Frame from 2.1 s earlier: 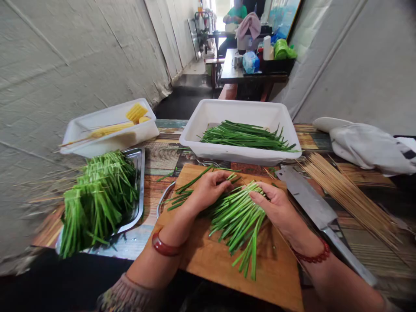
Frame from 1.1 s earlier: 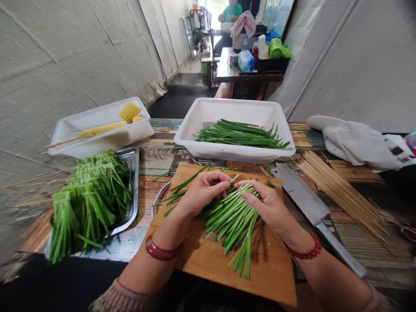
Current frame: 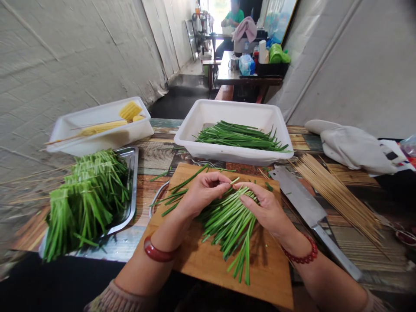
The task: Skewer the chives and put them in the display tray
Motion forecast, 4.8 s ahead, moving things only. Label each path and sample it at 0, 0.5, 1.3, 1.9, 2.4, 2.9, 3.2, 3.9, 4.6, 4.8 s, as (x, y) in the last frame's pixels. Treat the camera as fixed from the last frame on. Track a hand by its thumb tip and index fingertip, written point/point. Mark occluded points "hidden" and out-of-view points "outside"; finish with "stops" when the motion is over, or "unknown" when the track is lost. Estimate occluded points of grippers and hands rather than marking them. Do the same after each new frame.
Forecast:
skewered bunch of green chives: (233, 219) (230, 222) (232, 228) (234, 231) (233, 222) (232, 222) (232, 222) (233, 227) (231, 249) (233, 245)
left hand: (234, 186)/(232, 189) (236, 189)/(231, 194) (225, 182)/(226, 186) (227, 196)/(226, 199) (233, 187)/(229, 189) (234, 190)/(230, 192) (233, 192)/(229, 194) (227, 182)/(228, 188) (229, 198)/(230, 200) (227, 189)/(226, 191)
right hand: (239, 196)/(232, 189) (239, 198)/(235, 192) (243, 206)/(239, 200) (242, 211)/(239, 203) (241, 198)/(235, 190) (241, 197)/(234, 189) (240, 197)/(236, 181) (243, 203)/(242, 198) (245, 244)/(240, 244) (245, 234)/(238, 226)

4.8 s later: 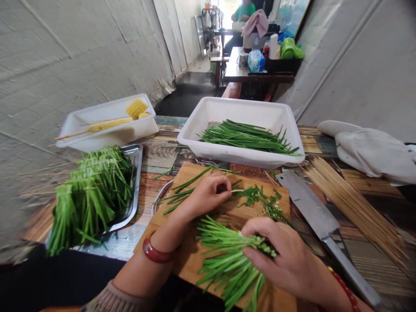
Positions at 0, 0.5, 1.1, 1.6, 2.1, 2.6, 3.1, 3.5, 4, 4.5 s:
skewered bunch of green chives: (234, 258) (232, 231) (232, 230) (231, 229) (231, 230) (231, 229) (232, 237) (230, 234) (233, 239) (242, 244)
left hand: (230, 193)/(229, 195) (235, 193)/(235, 196) (234, 194)/(231, 198) (233, 194)/(232, 198) (234, 194)/(232, 198) (235, 195)/(234, 199) (243, 212)/(238, 215) (226, 185)/(229, 185) (210, 174)/(213, 166) (221, 169)/(217, 175)
right hand: (248, 246)/(240, 237) (245, 205)/(239, 199) (246, 204)/(238, 195) (246, 204)/(238, 194) (245, 203)/(237, 195) (246, 203)/(239, 194) (245, 204)/(240, 198) (243, 206)/(240, 205) (245, 210)/(241, 209) (248, 212)/(244, 213)

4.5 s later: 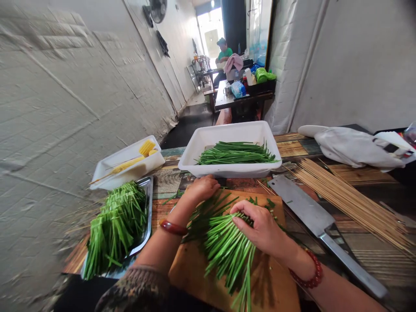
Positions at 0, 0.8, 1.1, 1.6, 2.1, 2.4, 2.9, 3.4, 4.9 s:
skewered bunch of green chives: (232, 243) (234, 244) (233, 246) (229, 246) (231, 246) (229, 251) (232, 250) (232, 240) (229, 235)
left hand: (218, 185)/(216, 191) (220, 182)/(219, 177) (200, 178)/(203, 177) (219, 186)/(218, 186) (208, 176)/(205, 178) (184, 169)/(183, 164) (193, 197)/(192, 193) (230, 205)/(227, 208) (229, 205)/(228, 209)
right hand: (236, 216)/(232, 217) (237, 215)/(234, 215) (237, 215)/(234, 215) (236, 216)/(233, 215) (237, 215)/(233, 214) (236, 217)/(233, 216) (235, 219)/(231, 214) (238, 211)/(232, 208) (238, 209)/(232, 205)

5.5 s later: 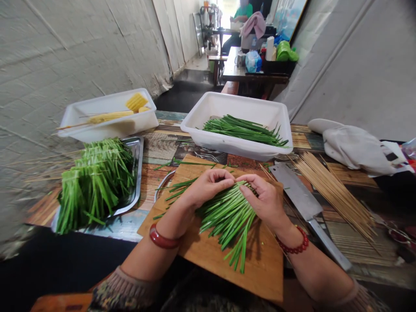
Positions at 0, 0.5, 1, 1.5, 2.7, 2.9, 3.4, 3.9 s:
skewered bunch of green chives: (229, 212) (234, 211) (219, 207) (188, 229) (198, 243) (194, 247) (190, 246) (60, 263)
left hand: (237, 181)/(236, 184) (239, 203)/(234, 200) (208, 207)/(211, 196) (176, 217)/(182, 219) (189, 234)/(205, 216) (187, 233)/(202, 220) (188, 239)/(199, 220) (32, 243)/(66, 218)
right hand: (241, 186)/(237, 181) (246, 183)/(242, 176) (250, 202)/(241, 202) (225, 204)/(218, 209) (211, 215)/(214, 216) (209, 222)/(211, 221) (206, 232)/(206, 222) (210, 234)/(195, 220)

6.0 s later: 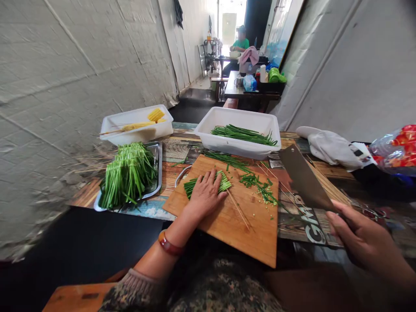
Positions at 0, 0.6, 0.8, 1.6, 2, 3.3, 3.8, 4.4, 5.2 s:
steel cleaver: (308, 182) (235, 179) (232, 177) (227, 174) (227, 172) (230, 182) (239, 196) (257, 198) (266, 180)
left hand: (226, 191)/(221, 175) (223, 189)/(222, 176) (223, 189)/(222, 176) (223, 189)/(222, 175) (223, 189)/(222, 176) (223, 189)/(222, 176) (223, 190)/(222, 177) (223, 190)/(223, 176) (209, 173)/(207, 173)
right hand: (326, 213)/(319, 210) (248, 195)/(250, 205) (246, 194)/(248, 203) (241, 191)/(243, 201) (243, 189)/(245, 199) (244, 197)/(241, 203) (253, 208)/(250, 214) (270, 212)/(274, 223) (276, 203)/(276, 218)

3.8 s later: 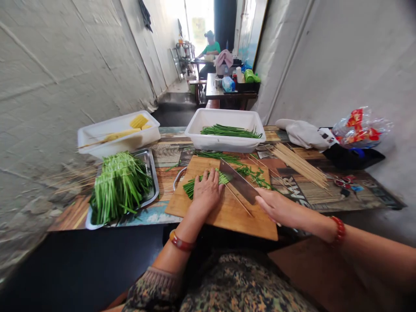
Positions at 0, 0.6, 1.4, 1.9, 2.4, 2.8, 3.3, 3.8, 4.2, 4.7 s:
skewered bunch of green chives: (207, 183) (207, 181) (209, 186) (209, 186) (204, 190) (193, 195) (193, 195) (197, 193) (200, 193) (196, 180)
steel cleaver: (240, 184) (254, 183) (256, 169) (253, 175) (195, 197) (187, 201) (224, 165) (253, 170) (264, 167) (264, 165)
left hand: (222, 184)/(219, 173) (223, 184)/(220, 172) (208, 171)/(205, 171) (187, 184)/(189, 177) (188, 204)/(191, 198) (180, 203)/(182, 201) (182, 186)/(188, 183) unknown
right hand: (253, 194)/(251, 200) (267, 194)/(272, 202) (271, 186)/(273, 199) (271, 194)/(272, 210) (211, 216)/(220, 229) (199, 220)/(208, 229) (238, 191)/(243, 203) (268, 192)/(268, 201) (278, 187)/(276, 194) (278, 186)/(276, 194)

